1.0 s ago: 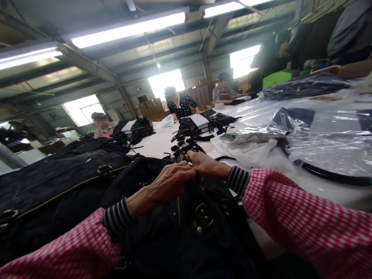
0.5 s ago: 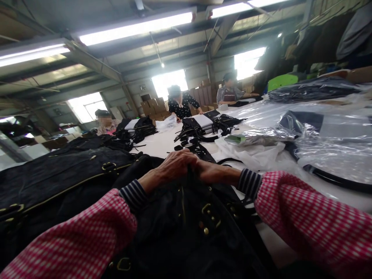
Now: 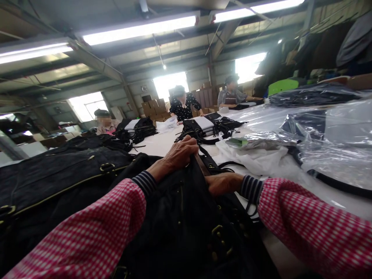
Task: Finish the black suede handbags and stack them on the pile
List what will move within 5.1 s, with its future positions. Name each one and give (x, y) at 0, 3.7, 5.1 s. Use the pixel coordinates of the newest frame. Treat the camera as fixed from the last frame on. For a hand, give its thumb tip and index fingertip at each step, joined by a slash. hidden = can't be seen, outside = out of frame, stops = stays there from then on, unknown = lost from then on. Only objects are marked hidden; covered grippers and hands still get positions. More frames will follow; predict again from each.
black suede handbag with brass buckles: (183, 229) (196, 223) (185, 251)
left hand: (191, 153)/(194, 158) (192, 147)/(189, 149) (209, 191)/(210, 177)
right hand: (205, 203)/(195, 198) (232, 178)/(227, 178) (221, 203)/(214, 208)

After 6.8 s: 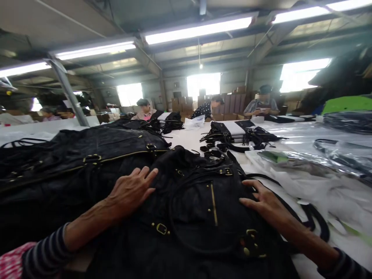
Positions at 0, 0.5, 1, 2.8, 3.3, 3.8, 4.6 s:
black suede handbag with brass buckles: (192, 221) (206, 188) (188, 179) (204, 235) stops
black suede handbag with brass buckles: (96, 155) (96, 155) (96, 161) hidden (168, 205) (186, 212) (214, 216)
left hand: (155, 187)/(160, 174) (166, 201)/(165, 197) (69, 173)/(74, 162) unknown

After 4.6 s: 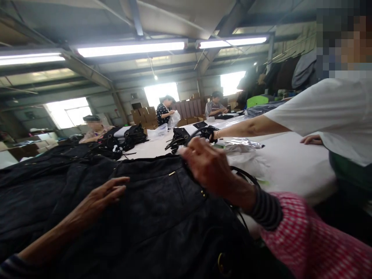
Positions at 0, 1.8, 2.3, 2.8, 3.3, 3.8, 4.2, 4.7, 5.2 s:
black suede handbag with brass buckles: (160, 213) (147, 235) (135, 225) (124, 216) (152, 222) (174, 194) (176, 188) (168, 186) (171, 192)
left hand: (125, 187)/(130, 179) outside/(85, 251) unknown
right hand: (191, 160)/(183, 159) (201, 173)/(194, 172) unknown

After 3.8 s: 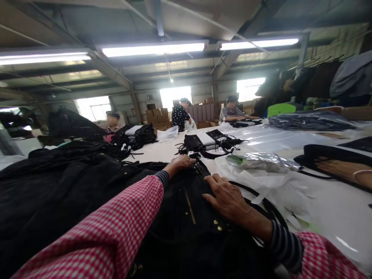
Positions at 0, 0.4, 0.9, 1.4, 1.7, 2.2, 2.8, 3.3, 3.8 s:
black suede handbag with brass buckles: (177, 225) (181, 217) (173, 208) (175, 220) (192, 231) outside (168, 272) (154, 236) hidden
right hand: (206, 194)/(206, 184) (210, 195)/(202, 188) (197, 177)/(198, 173) (200, 175)/(202, 176) (250, 233)/(242, 231) outside outside (211, 176)/(207, 178) (209, 165)/(207, 159)

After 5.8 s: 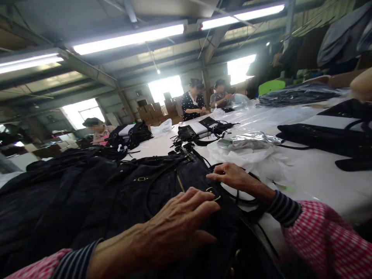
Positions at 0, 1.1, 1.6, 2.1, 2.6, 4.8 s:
small light green packet: (289, 189) (289, 189) hidden hidden hidden (282, 185)
left hand: (218, 248)/(223, 214) (194, 178)/(180, 184) (175, 191)/(169, 199) (172, 177)/(172, 181) (173, 187)/(172, 187) unknown
right hand: (208, 175)/(216, 181) (196, 180)/(195, 179) (197, 167)/(196, 168) (181, 170)/(183, 167) (182, 168)/(180, 169) (292, 184)/(288, 184)

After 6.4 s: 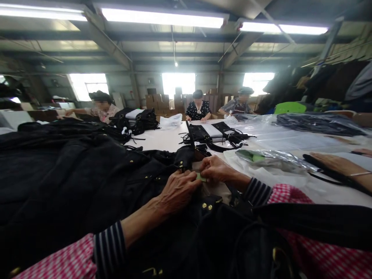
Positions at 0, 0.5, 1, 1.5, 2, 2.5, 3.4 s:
black suede handbag with brass buckles: (177, 221) (177, 212) (177, 202) (170, 186) (176, 206) (177, 220) (184, 232)
small black tag accessory: hidden hidden hidden (199, 146) (221, 140) hidden hidden
left hand: (197, 187)/(201, 186) (196, 187)/(196, 188) (196, 184)/(198, 189) (192, 188)/(195, 191) (192, 187)/(192, 190) (199, 181)/(194, 179) (213, 206)/(201, 206)
right hand: (203, 175)/(201, 172) (199, 177)/(197, 179) (210, 164)/(206, 166) (201, 149)/(200, 145) (219, 141)/(219, 140) (217, 169)/(218, 173) (209, 194)/(207, 193)

